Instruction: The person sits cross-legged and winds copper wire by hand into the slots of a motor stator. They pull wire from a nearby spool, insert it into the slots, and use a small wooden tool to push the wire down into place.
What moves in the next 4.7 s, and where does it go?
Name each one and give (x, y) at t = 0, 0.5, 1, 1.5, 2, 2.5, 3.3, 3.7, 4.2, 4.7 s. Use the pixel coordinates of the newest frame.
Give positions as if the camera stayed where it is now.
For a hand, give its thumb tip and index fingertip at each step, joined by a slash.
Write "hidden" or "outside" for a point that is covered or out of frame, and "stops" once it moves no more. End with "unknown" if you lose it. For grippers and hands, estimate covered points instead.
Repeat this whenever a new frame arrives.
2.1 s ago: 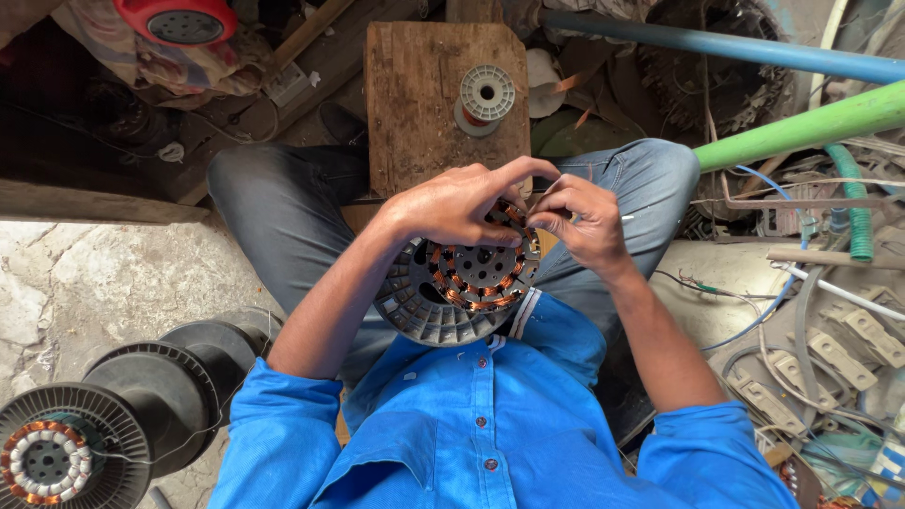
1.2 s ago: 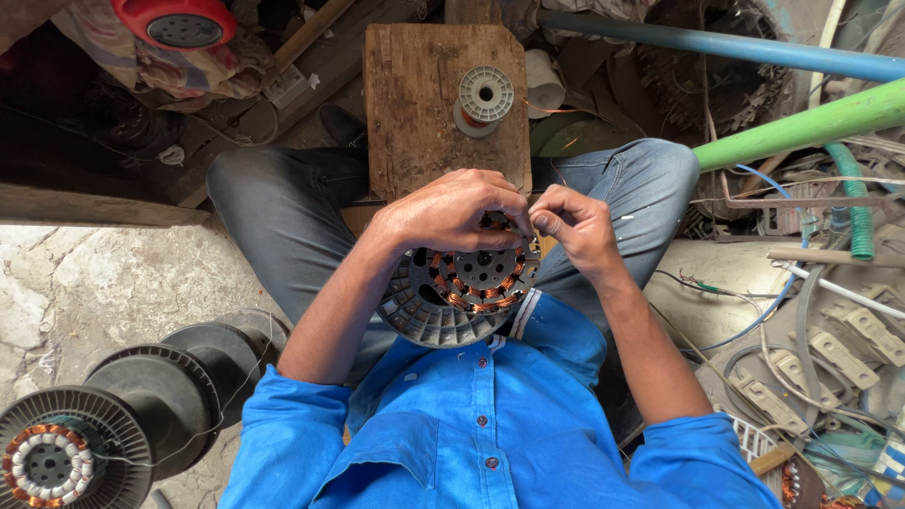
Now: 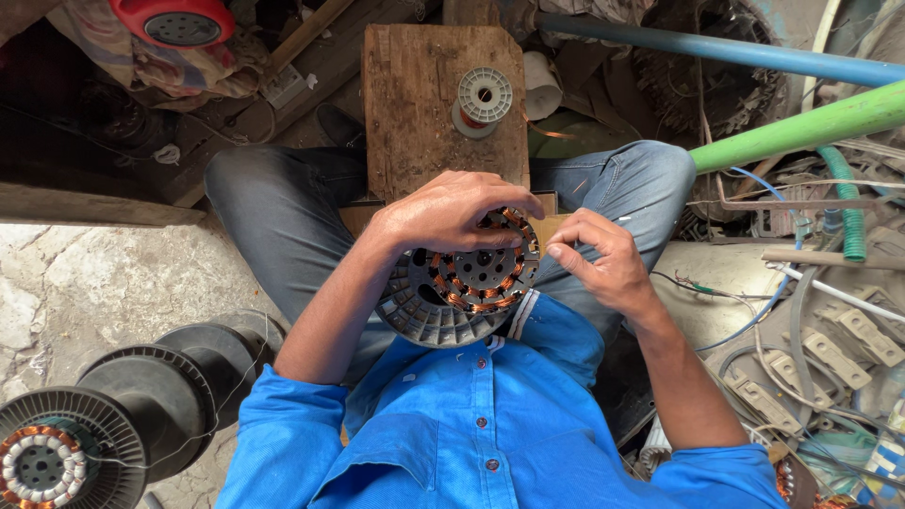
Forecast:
thin copper wire strand: (547, 249) (531, 239) (542, 206) (539, 233) (550, 256) (533, 219) (537, 227) (542, 245) stops
left hand: (518, 248)/(537, 213) (516, 249)/(531, 214) (515, 251)/(534, 195) (515, 249)/(528, 219) (519, 252)/(532, 222) (518, 252)/(544, 179) (516, 257)/(525, 229) stops
right hand: (551, 251)/(555, 247) (528, 245)/(537, 237) (531, 212)/(529, 209) (535, 241)/(532, 235) (559, 261)/(555, 255) (535, 226)/(540, 212) (527, 231)/(519, 225) (546, 256)/(539, 243) stops

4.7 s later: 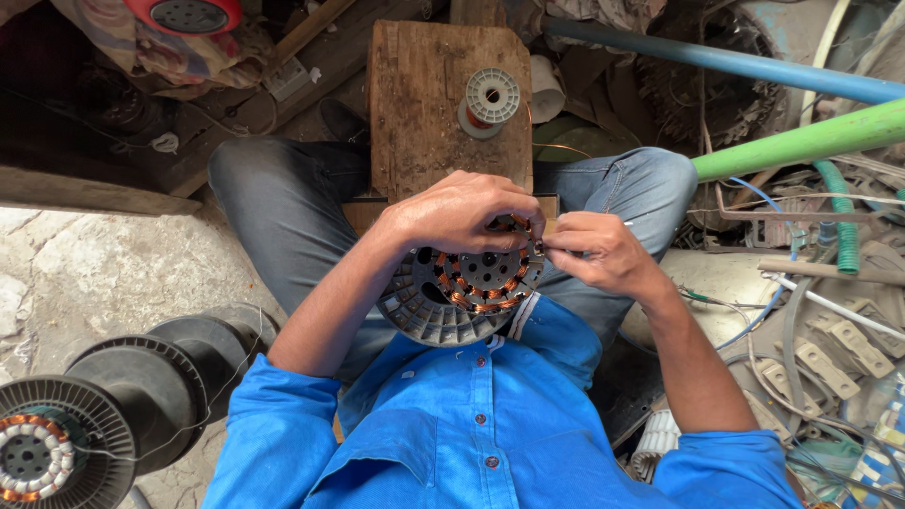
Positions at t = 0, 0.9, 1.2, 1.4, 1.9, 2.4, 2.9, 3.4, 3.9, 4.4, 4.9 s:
thin copper wire strand: (546, 247) (545, 251) (546, 244) (549, 245) (540, 236) (535, 219) (542, 229) (548, 253) (550, 262) (539, 214) (544, 246)
left hand: (519, 247)/(534, 231) (531, 244)/(558, 224) (530, 240)/(549, 223) (532, 242)/(553, 225) (525, 249)/(545, 210) (512, 252)/(520, 199) (514, 253)/(534, 219) (518, 253)/(529, 214) (516, 251)/(526, 215) (514, 254)/(531, 195) (515, 256)/(528, 219)
right hand: (553, 257)/(546, 244) (550, 262)/(549, 252) (553, 255)/(554, 247) (556, 254)/(556, 248) (547, 243)/(546, 235) (537, 226)/(538, 218) (530, 232)/(519, 221) (555, 258)/(550, 247) (559, 267)/(559, 260) (539, 221)/(545, 212) (543, 251)/(534, 245)

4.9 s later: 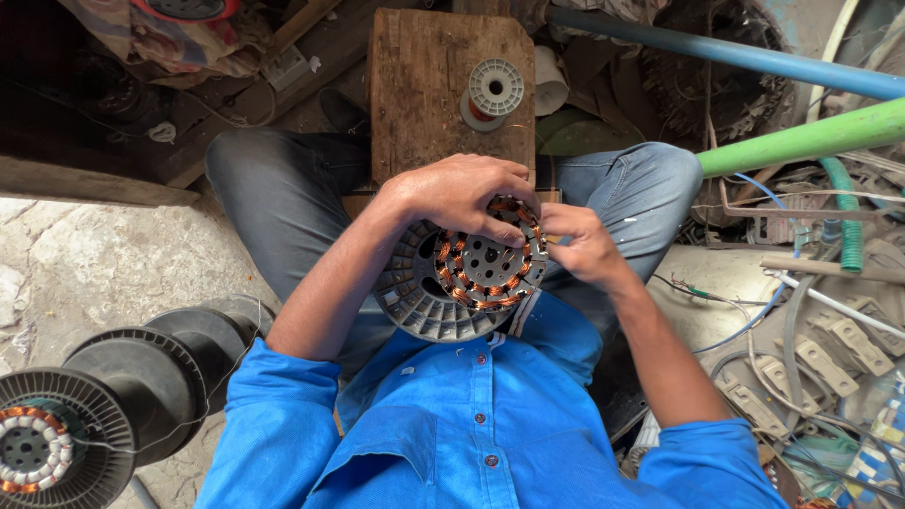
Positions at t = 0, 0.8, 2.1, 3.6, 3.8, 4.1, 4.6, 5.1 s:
thin copper wire strand: (546, 240) (562, 169) (550, 250) (546, 225) (540, 214) (542, 150) (556, 144) (581, 126)
right hand: (544, 246)/(535, 240) (554, 252)/(554, 243) (553, 258)/(556, 248) (532, 233)/(529, 222) (534, 214)/(532, 204) (534, 86)/(535, 70) (555, 72)/(560, 49) (615, 89)/(632, 69)

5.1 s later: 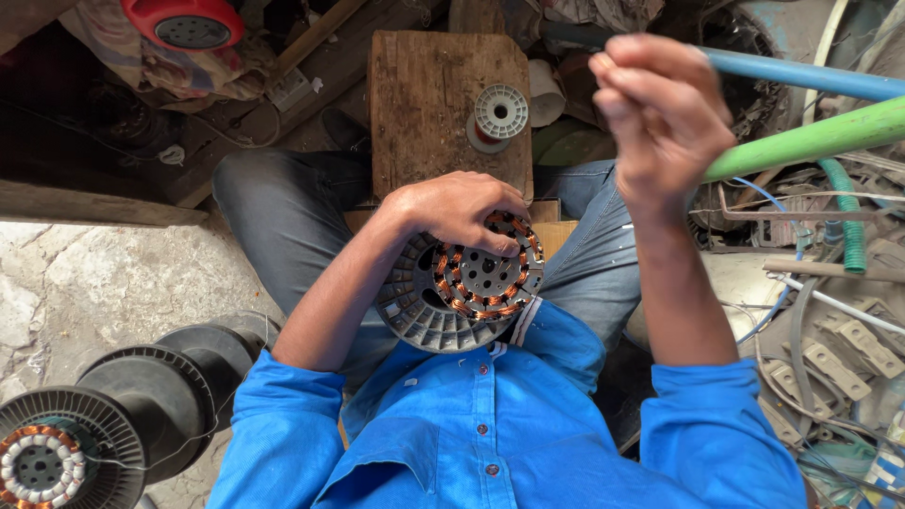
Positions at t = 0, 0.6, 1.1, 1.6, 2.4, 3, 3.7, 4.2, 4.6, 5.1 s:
thin copper wire strand: (573, 139) (607, 222) (533, 213) (538, 257) (533, 234) (537, 224) (542, 235) (550, 256) (551, 259) (532, 226)
right hand: (604, 102)/(620, 82) (697, 199)/(704, 169) (523, 214)/(521, 194) (540, 266)/(536, 255) (542, 238)/(543, 228) (543, 229)/(541, 225) (535, 238)/(523, 236) (551, 265)/(546, 256) (557, 268)/(555, 262) (532, 229)/(537, 216)

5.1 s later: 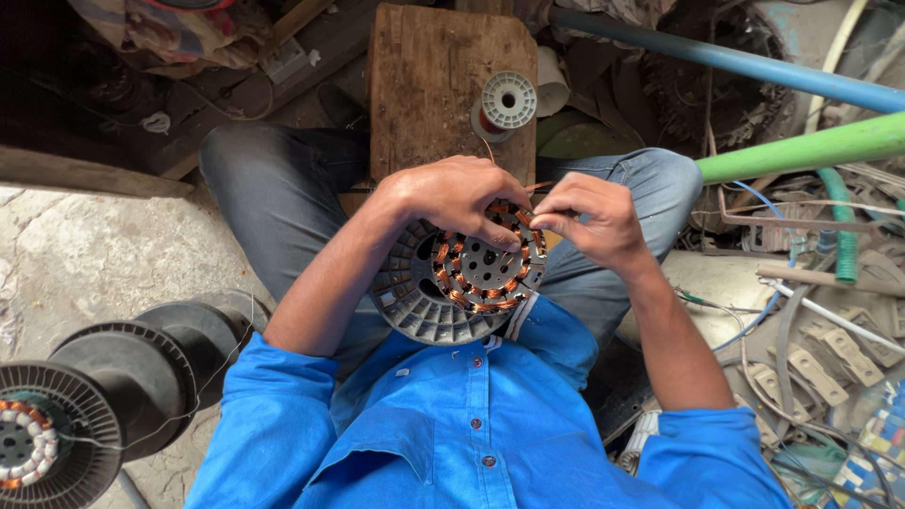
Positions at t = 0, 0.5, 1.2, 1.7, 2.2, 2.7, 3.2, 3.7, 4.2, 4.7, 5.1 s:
thin copper wire strand: (533, 219) (548, 246) (554, 256) (532, 212) (541, 220) (549, 250) (550, 249) (550, 244) (549, 242) (544, 263) (534, 238)
left hand: (515, 255)/(525, 212) (518, 252)/(544, 219) (513, 250)/(522, 217) (515, 255)/(521, 216) (513, 250)/(532, 212) (514, 249)/(523, 220) (514, 250)/(544, 212) (527, 245)/(556, 227) (531, 249)/(550, 228) (533, 248)/(548, 232) (532, 248)/(548, 216)
right hand: (532, 222)/(539, 209) (529, 244)/(522, 232) (563, 258)/(560, 251) (534, 217)/(538, 206) (530, 228)/(528, 225) (558, 257)/(554, 248) (560, 254)/(555, 247) (561, 255)/(556, 251) (557, 251)/(553, 245) (550, 267)/(553, 259) (535, 242)/(541, 228)

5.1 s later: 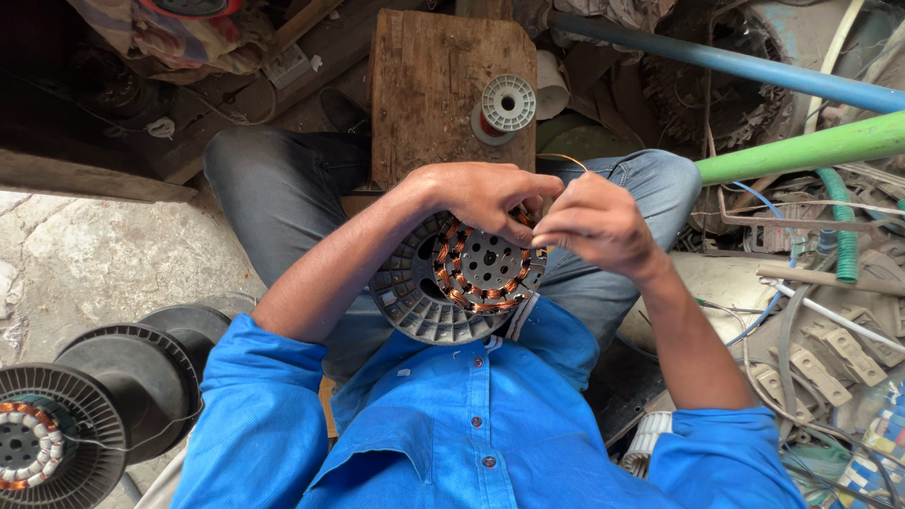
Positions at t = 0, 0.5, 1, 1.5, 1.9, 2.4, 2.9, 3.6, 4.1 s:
thin copper wire strand: (534, 239) (545, 208) (544, 229) (553, 253) (552, 239) (548, 242) (554, 228) (550, 243) (538, 251)
right hand: (535, 243)/(541, 229) (530, 205)/(530, 207) (533, 232)/(532, 225) (564, 264)/(561, 251) (563, 248)/(562, 236) (560, 248)/(556, 240) (558, 234)/(561, 233) (556, 253)/(557, 249) (539, 259)/(543, 247)

